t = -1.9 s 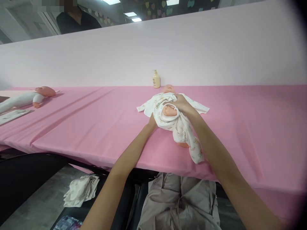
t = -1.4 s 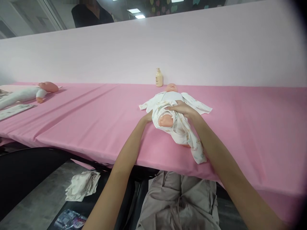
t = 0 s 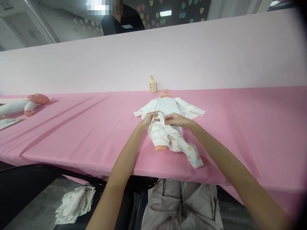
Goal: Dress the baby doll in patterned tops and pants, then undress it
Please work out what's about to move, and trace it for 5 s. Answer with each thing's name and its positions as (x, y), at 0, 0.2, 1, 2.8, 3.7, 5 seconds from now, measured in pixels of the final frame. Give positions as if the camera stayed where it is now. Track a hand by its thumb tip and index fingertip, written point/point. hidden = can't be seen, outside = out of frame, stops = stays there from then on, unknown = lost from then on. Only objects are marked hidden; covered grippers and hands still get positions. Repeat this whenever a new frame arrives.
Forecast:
right hand: (164, 125)/(162, 123) (164, 121)/(163, 120) (167, 119)/(168, 119) (166, 120)/(165, 118) (168, 118)/(168, 116) (168, 117)/(168, 116)

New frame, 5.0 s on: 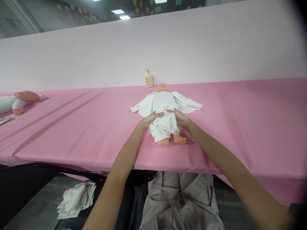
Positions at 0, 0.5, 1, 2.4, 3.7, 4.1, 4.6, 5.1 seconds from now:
left hand: (165, 114)/(167, 112) (165, 114)/(167, 113) (165, 117)/(167, 113) (161, 118)/(166, 113) (163, 121)/(166, 111) (164, 118)/(167, 112) (166, 121)/(167, 113) (166, 117)/(164, 118)
right hand: (166, 112)/(165, 110) (166, 112)/(164, 111) (164, 113)/(162, 111) (169, 120)/(164, 110) (168, 120)/(164, 110) (169, 117)/(164, 107) (167, 121)/(163, 108) (175, 110)/(173, 108)

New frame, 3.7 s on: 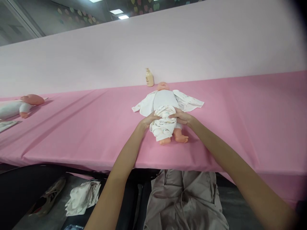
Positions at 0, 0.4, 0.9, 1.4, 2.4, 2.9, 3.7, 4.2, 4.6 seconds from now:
white patterned baby pants: (163, 123) (163, 124) (163, 124) (163, 124) (163, 122) (165, 128) (166, 123) (170, 124) (170, 129)
left hand: (164, 120)/(167, 110) (165, 117)/(167, 110) (167, 120)/(168, 112) (166, 116)/(165, 117) (164, 115)/(163, 117) (168, 125)/(173, 116) (163, 109)/(158, 110) (168, 121)/(171, 117) (171, 120)/(175, 116)
right hand: (169, 119)/(164, 109) (169, 115)/(165, 106) (168, 120)/(163, 107) (176, 108)/(174, 107) (175, 111)/(176, 109) (169, 111)/(170, 104) (170, 116)/(169, 114) (170, 116)/(170, 114) (167, 119)/(168, 118)

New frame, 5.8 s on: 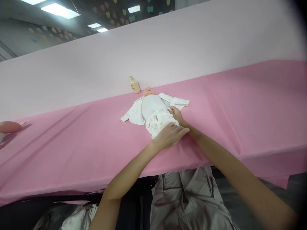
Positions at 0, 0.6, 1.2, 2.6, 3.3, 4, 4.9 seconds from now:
white patterned baby pants: (162, 123) (165, 129) (164, 130) (161, 123) (160, 121) (160, 123) (158, 122)
left hand: (182, 135)/(187, 132) (156, 119)/(158, 117) (158, 115)/(160, 112) (145, 109)/(143, 113) (143, 104)/(141, 110) unknown
right hand: (167, 110)/(169, 113) (166, 112)/(167, 113) (167, 114)/(163, 113) (162, 103)/(164, 105) (161, 100)/(163, 103) (164, 97)/(163, 103) (164, 100)/(161, 99)

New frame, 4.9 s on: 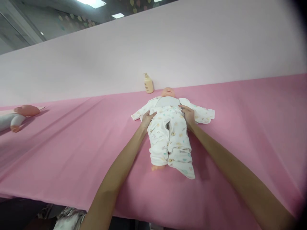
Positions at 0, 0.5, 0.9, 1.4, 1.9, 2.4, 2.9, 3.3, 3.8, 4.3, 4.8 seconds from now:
left hand: (158, 113)/(157, 110) (156, 114)/(154, 114) (156, 112)/(150, 118) (154, 113)/(154, 115) (156, 116)/(153, 120) (155, 105)/(152, 112) (155, 106)/(158, 108) (153, 112)/(154, 117) (155, 120)/(157, 117) (155, 120)/(154, 119) (154, 114)/(154, 116)
right hand: (182, 110)/(178, 107) (181, 110)/(180, 110) (178, 110)/(181, 112) (179, 111)/(182, 113) (180, 111)/(182, 113) (181, 106)/(183, 109) (180, 105)/(182, 107) (179, 105)/(181, 107) (181, 116)/(179, 114) (180, 117)/(179, 116) (181, 114)/(180, 113)

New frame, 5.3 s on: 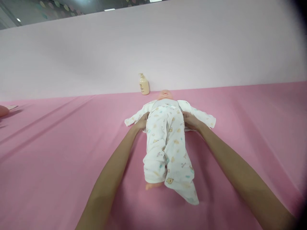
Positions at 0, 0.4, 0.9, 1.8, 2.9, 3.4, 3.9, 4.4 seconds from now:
white patterned baby pants: (167, 147) (166, 148) (169, 150) (170, 148) (171, 151) stops
white patterned baby top: (167, 109) (167, 109) (167, 109) (167, 109) (167, 111) (171, 112) (167, 114) (164, 116)
left hand: (155, 122)/(155, 117) (158, 119)/(156, 119) (149, 124)/(154, 121) (151, 117)/(154, 114) (144, 107)/(143, 102) (174, 118)/(178, 110) unknown
right hand: (178, 122)/(174, 117) (182, 117)/(177, 117) (181, 114)/(181, 115) (180, 113)/(178, 113) (184, 108)/(186, 101) (193, 104)/(194, 100) (166, 103)/(165, 102) (163, 101)/(164, 102)

